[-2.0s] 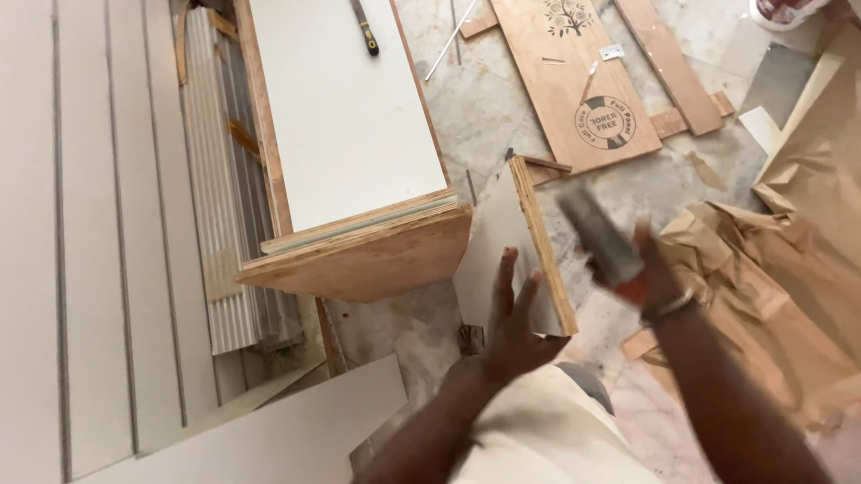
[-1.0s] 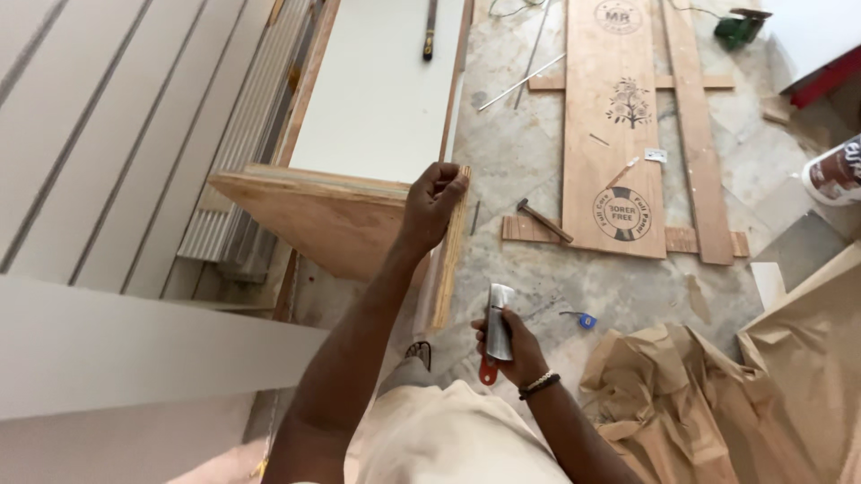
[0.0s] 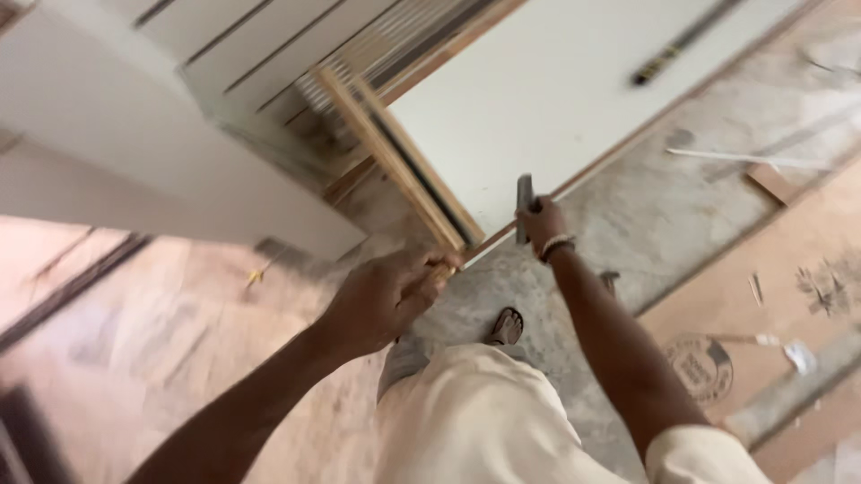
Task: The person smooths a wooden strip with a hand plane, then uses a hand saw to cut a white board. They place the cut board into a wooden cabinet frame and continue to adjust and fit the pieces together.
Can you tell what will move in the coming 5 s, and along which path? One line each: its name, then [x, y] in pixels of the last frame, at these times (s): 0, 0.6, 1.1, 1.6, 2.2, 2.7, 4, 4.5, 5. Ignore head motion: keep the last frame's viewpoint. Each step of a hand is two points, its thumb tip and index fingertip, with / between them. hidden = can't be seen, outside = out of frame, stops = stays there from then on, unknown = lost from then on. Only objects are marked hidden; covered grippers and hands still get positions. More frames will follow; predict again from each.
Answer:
long white laminated plywood board: [441, 268] [348, 393] [324, 402] [374, 364] [596, 396] [646, 196] outside outside outside
metal hand plane with red handle: [526, 210] [542, 106] stops
left hand: [443, 288]/[447, 262] [450, 365]/[408, 356] outside [132, 431]/[118, 431] [564, 345]/[530, 329] [632, 147]/[597, 134] outside [624, 37]/[609, 44] [698, 39]/outside
right hand: [519, 213]/[526, 211] [526, 226]/[529, 220] [415, 329]/[394, 344] [441, 356]/[438, 365] [592, 426]/[580, 431] [664, 241]/[649, 236] [771, 4]/outside outside outside

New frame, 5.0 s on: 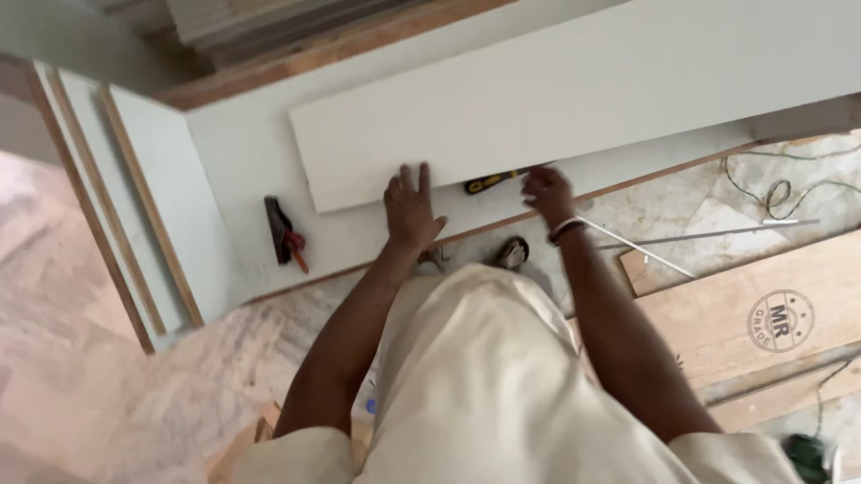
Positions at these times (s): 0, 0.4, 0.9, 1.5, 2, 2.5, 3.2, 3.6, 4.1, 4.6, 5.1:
long white laminated plywood board: [579, 91] [634, 92] [700, 105] [808, 87] [833, 104] outside [834, 76] outside outside outside outside
flat file with black and yellow handle: [518, 172] [559, 199] [750, 302] outside outside outside outside outside outside outside outside
left hand: [444, 223]/[421, 164] [463, 224]/[441, 167] [604, 220]/[582, 165] [847, 149]/[838, 87] outside outside outside/[856, 65] outside outside outside outside
right hand: [529, 175]/[532, 169] [524, 208]/[543, 197] [717, 313]/[731, 302] outside outside outside outside outside outside outside outside

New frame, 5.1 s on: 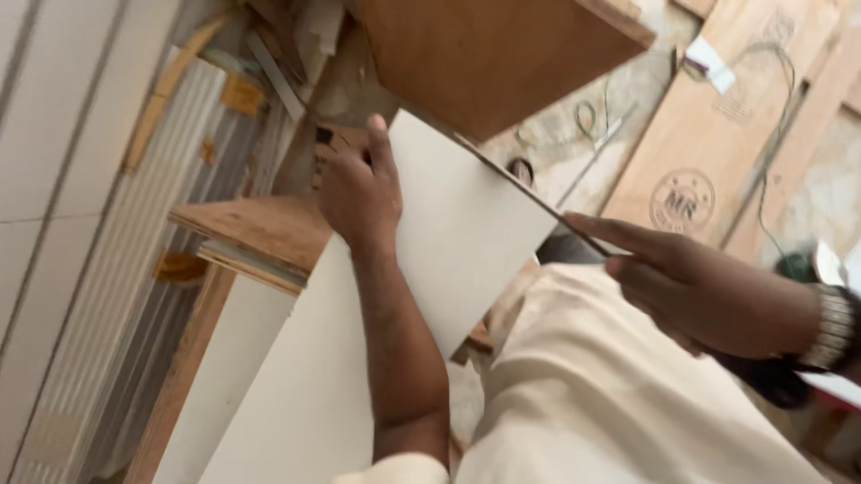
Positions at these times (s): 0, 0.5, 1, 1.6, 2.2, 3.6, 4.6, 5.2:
long white laminated plywood board: [320, 376] [322, 392] [312, 403] [409, 358] [456, 379] [352, 384] [438, 345] [438, 345]
flat file with black and yellow handle: [605, 253] [565, 218] [573, 259] [651, 218] [644, 207] [571, 255] [557, 162] [578, 184]
left hand: [378, 116]/[386, 181] [370, 119]/[375, 173] [376, 139]/[380, 200] [530, 252]/[522, 226] [550, 276]/[526, 269] [389, 155]/[403, 194] [572, 202]/[541, 185] [639, 177]/[616, 188]
right hand: [603, 263]/[572, 212] [576, 252]/[548, 207] [581, 257]/[552, 208] [667, 229]/[628, 195] [666, 217]/[616, 196] [585, 276]/[555, 233] [558, 157]/[544, 166] [552, 115]/[533, 136]

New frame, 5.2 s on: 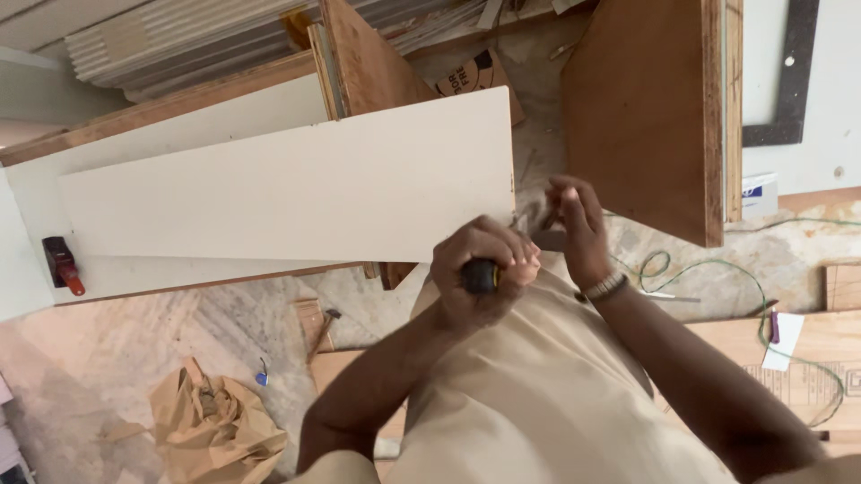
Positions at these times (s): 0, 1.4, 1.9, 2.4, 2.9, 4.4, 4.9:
flat file with black and yellow handle: [509, 242] [448, 240] [466, 225] [464, 204] [450, 185] [420, 166] [403, 166]
left hand: [531, 268]/[512, 257] [430, 303]/[423, 277] [438, 188]/[433, 209] [427, 169]/[425, 194] [402, 172]/[406, 195] [386, 126]/[379, 157] [356, 122]/[349, 146]
right hand: [569, 191]/[542, 190] [491, 186]/[473, 207] [524, 188]/[500, 205] [519, 171]/[495, 185] [510, 156]/[489, 171] [464, 163]/[451, 177] [450, 163]/[437, 176]

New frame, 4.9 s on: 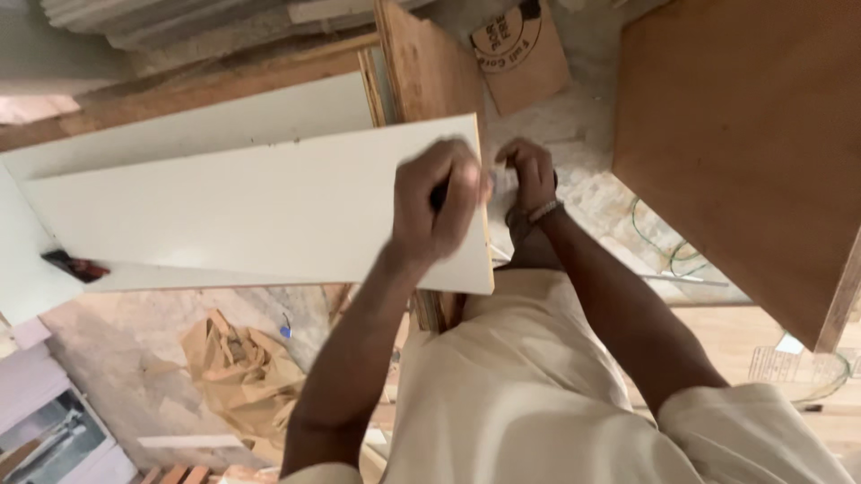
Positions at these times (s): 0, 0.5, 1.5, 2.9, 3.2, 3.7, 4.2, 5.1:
long white laminated plywood board: [256, 211] [256, 211] [256, 196] [225, 176] [206, 160] [205, 137] [199, 129] [172, 127]
flat file with black and yellow handle: [484, 181] [477, 187] [634, 66] [550, 202] [493, 158] [461, 118] [456, 102] [460, 186]
left hand: [481, 175]/[469, 204] [453, 152]/[453, 185] [481, 167]/[448, 115] [426, 119]/[389, 64] [419, 79]/[389, 30] [414, 62]/[391, 15] [400, 57]/[386, 11] [405, 56]/[391, 16]
right hand: [516, 157]/[495, 166] [516, 143]/[494, 155] [612, 188]/[565, 196] [541, 222]/[532, 184] [472, 140]/[473, 103] [441, 95]/[451, 66] [436, 80]/[439, 75] [445, 176]/[454, 178]

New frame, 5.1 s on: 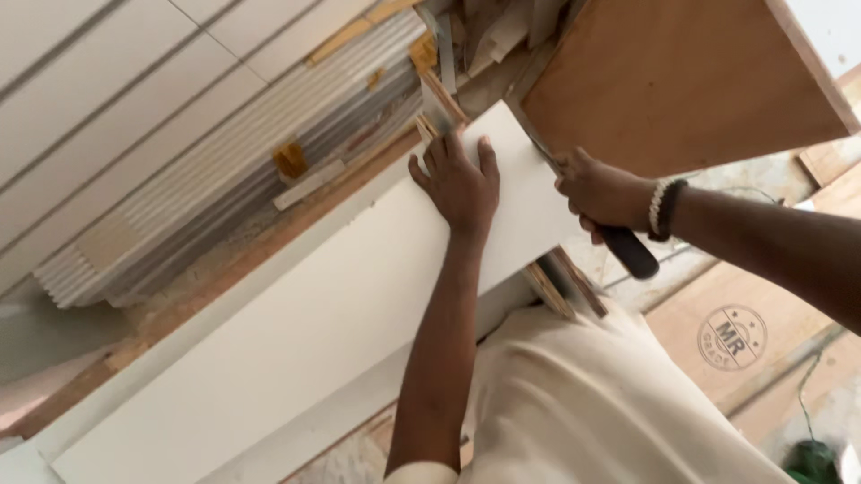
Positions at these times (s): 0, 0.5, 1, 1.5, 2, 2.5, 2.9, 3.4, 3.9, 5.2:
long white laminated plywood board: [316, 307] [335, 313] [409, 306] stops
flat file with black and yellow handle: [576, 186] [624, 227] [626, 203] [612, 235] [571, 184] [558, 165] [554, 133] [571, 117] [555, 134] [598, 180]
left hand: [484, 140]/[461, 126] [495, 158]/[462, 128] [705, 296]/[668, 227] [676, 243]/[621, 224] [679, 143]/[642, 143] [650, 101]/[626, 107] [619, 62]/[607, 64] [657, 63]/[646, 81] [635, 90]/[626, 105] [681, 167]/[675, 178]
right hand: [564, 184]/[564, 187] [594, 215]/[583, 212] [626, 197]/[608, 192] [602, 163]/[573, 176] [554, 141]/[553, 167] [551, 140]/[550, 163] [560, 124]/[566, 144] [547, 95]/[548, 117] [524, 107]/[526, 116] [559, 128]/[557, 140]

